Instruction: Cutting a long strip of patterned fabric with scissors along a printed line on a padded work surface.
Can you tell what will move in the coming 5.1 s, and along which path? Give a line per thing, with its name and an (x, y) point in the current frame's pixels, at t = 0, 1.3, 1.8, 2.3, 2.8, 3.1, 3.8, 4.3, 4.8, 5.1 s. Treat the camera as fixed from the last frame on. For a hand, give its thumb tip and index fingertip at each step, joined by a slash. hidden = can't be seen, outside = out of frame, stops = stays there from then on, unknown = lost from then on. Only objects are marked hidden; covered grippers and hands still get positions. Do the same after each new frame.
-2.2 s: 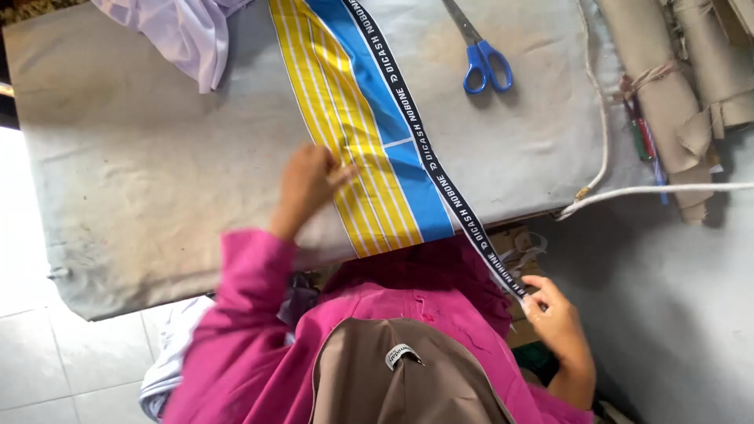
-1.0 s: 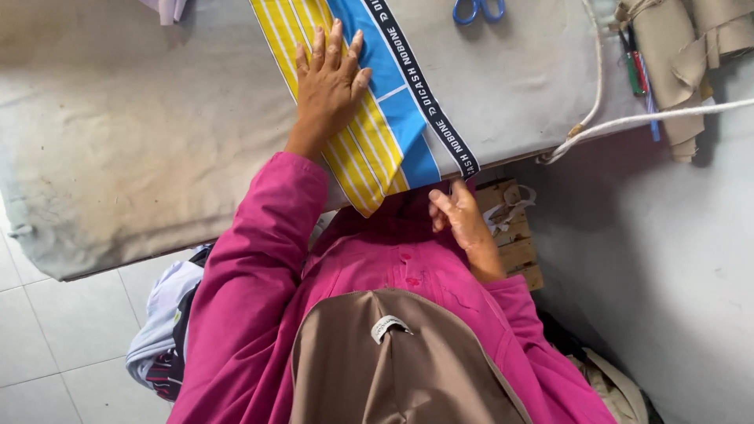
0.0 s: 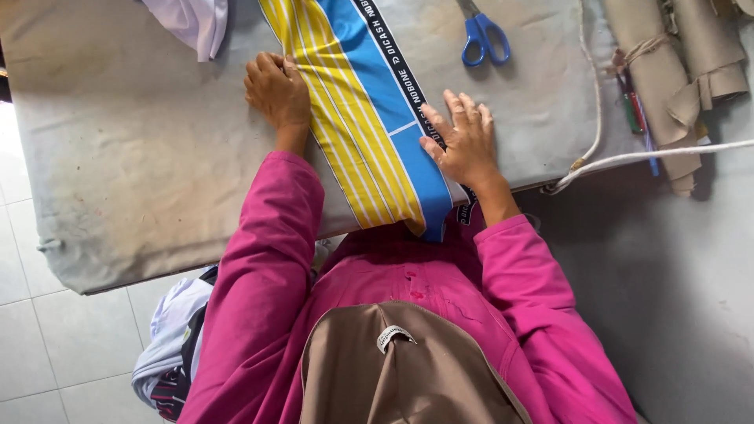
yellow and blue striped fabric with black lettered border: (363, 118) (380, 133) (379, 140) (377, 139) (376, 139) (375, 139) (372, 140) (373, 140) (373, 131) (371, 118)
blue-handled scissors: (478, 28) (508, 94) (487, 224) (468, 209) (460, 204) (454, 199) (441, 183) (435, 167) (434, 162) (432, 149)
left hand: (285, 60)/(280, 68) (347, 88)/(329, 56) (347, 90)/(326, 59) (345, 93)/(325, 61) (345, 93)/(326, 62) (345, 94)/(324, 63) (344, 93)/(323, 63) (344, 93)/(324, 61) (370, 64)/(351, 34) (364, 63)/(347, 31)
right hand: (423, 141)/(424, 108) (516, 102)/(513, 110) (493, 237)/(491, 249) (468, 220)/(469, 231) (462, 212)/(463, 227) (453, 206)/(457, 220) (442, 188)/(446, 205) (435, 173)/(440, 192) (437, 171)/(440, 189) (436, 165)/(440, 183)

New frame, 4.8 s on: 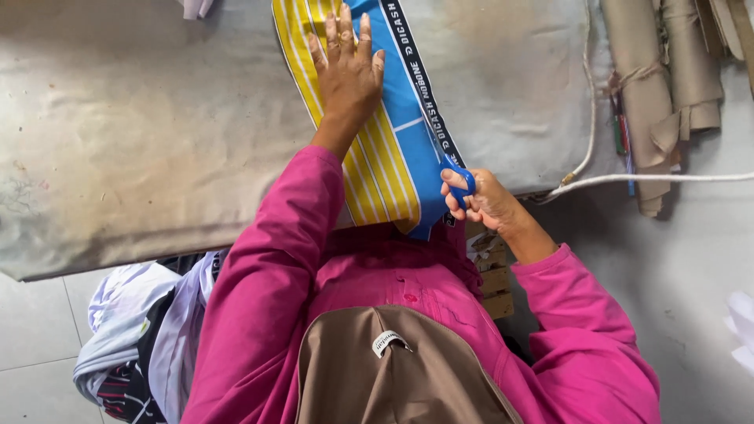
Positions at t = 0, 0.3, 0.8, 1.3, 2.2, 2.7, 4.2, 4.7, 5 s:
yellow and blue striped fabric with black lettered border: (377, 122) (377, 107) (373, 95) (369, 94) (367, 93) (366, 93) (366, 95) (362, 88) (361, 87)
blue-handled scissors: (448, 165) (445, 162) (444, 156) (442, 148) (432, 119) (430, 118) (420, 82) (489, 44) (489, 44)
left hand: (383, 51)/(365, 14) (377, 49)/(361, 11) (373, 39)/(358, 1) (374, 39)/outside (374, 41)/outside (374, 41)/(358, 0) (374, 41)/outside (312, 15)/outside (298, 13)/(290, 23)
right hand: (444, 173)/(444, 192) (444, 166)/(443, 185) (439, 155)/(439, 172) (434, 150)/(437, 164) (422, 117)/(426, 138) (417, 119)/(424, 135) (401, 81)/(411, 97) (487, 82)/(493, 67) (452, 141)/(453, 142)

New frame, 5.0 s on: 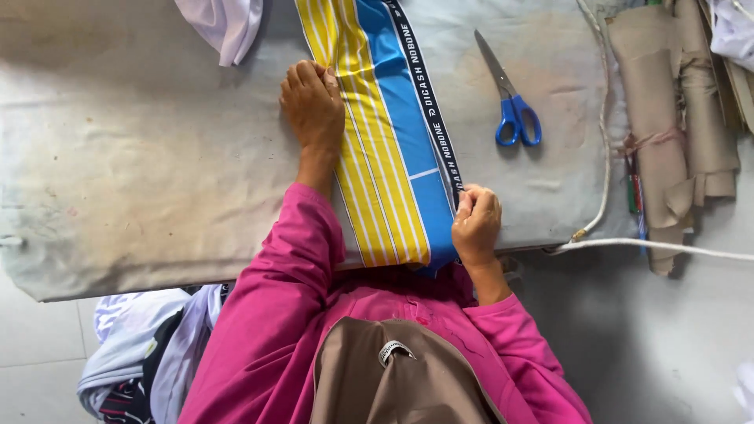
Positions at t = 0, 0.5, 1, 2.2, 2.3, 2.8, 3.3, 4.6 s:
yellow and blue striped fabric with black lettered border: (382, 139) (380, 152) (380, 162) (390, 164) (387, 161) (385, 167) (390, 175) (389, 181)
blue-handled scissors: (509, 99) (509, 99) (509, 99) (511, 102) (510, 96) (489, 200) (458, 244) (450, 230)
left hand: (328, 69)/(319, 78) (399, 230)/(389, 197) (404, 301)/(400, 294) (466, 281)/(484, 260) (457, 239)/(480, 223) (447, 169)/(448, 131) (415, 164)/(409, 128) (414, 164)/(409, 129)
right hand: (466, 195)/(467, 196) (467, 241)/(478, 249) (494, 264)/(493, 263) (513, 130)/(531, 114) (508, 128)/(522, 121) (497, 231)/(482, 235) (464, 261)/(453, 278) (442, 243)/(441, 259)

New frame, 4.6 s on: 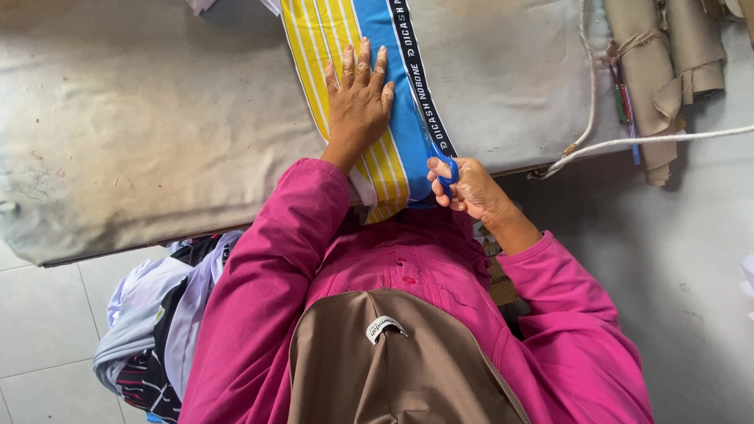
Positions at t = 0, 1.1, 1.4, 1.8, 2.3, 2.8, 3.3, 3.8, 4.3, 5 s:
blue-handled scissors: (438, 153) (423, 117) (422, 119) (420, 100) (419, 104) (415, 88) (415, 86) (413, 79) (411, 70) (406, 48)
right hand: (430, 160)/(431, 178) (416, 121)/(415, 145) (412, 127)/(416, 146) (409, 103)/(411, 129) (409, 108)/(412, 132) (408, 93)/(408, 121) (404, 89)/(407, 115) (398, 82)/(403, 107) (395, 74)/(402, 97) (391, 50)/(396, 80)

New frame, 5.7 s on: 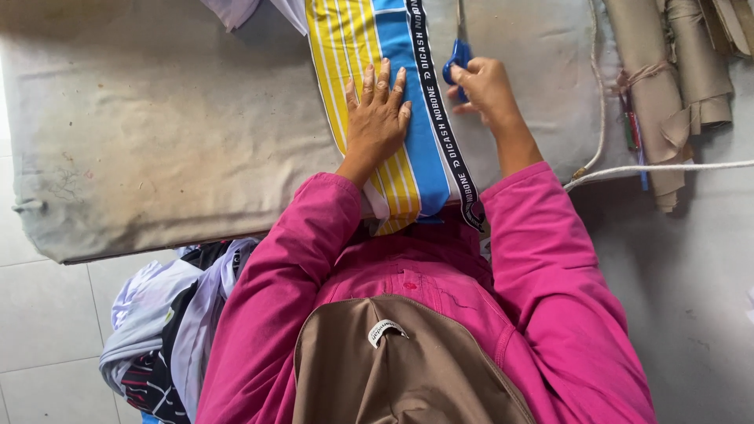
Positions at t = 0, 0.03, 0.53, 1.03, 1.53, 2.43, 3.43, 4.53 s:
blue-handled scissors: (459, 49) (465, 42) (490, 38) (490, 38) (490, 38) (507, 99) (464, 175) (458, 160)
left hand: (409, 105)/(403, 70) (409, 104)/(403, 69) (331, 69)/(325, 74) (363, 163)/(362, 157) (411, 107)/(408, 82) (406, 89)/(398, 52) stops
right hand: (446, 66)/(450, 77) (453, 62)/(456, 72) (441, 116)/(448, 121) (461, 204)/(455, 165) (500, 114)/(507, 135) (507, 114)/(503, 121) (466, 178)/(458, 199) (455, 163)/(450, 183)

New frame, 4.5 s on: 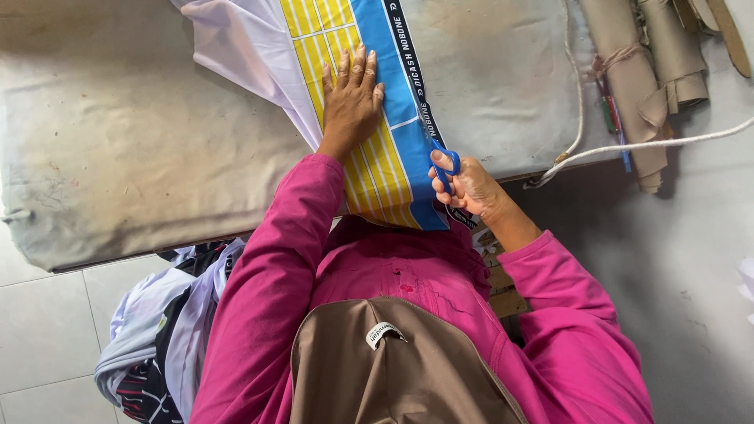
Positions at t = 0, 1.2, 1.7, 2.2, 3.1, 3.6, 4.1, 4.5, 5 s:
yellow and blue striped fabric with black lettered border: (370, 113) (369, 112) (369, 110) (369, 109) (368, 110) (367, 108) (365, 104) (361, 93) (359, 88)
blue-handled scissors: (438, 148) (428, 128) (426, 122) (421, 106) (417, 94) (413, 84) (410, 65) (406, 49) (402, 39)
right hand: (435, 152)/(432, 173) (422, 131)/(423, 153) (417, 126)/(421, 144) (411, 106)/(414, 128) (406, 96)/(412, 115) (401, 85)/(407, 104) (396, 67)/(403, 90) (394, 49)/(397, 80) (390, 41)/(395, 71)

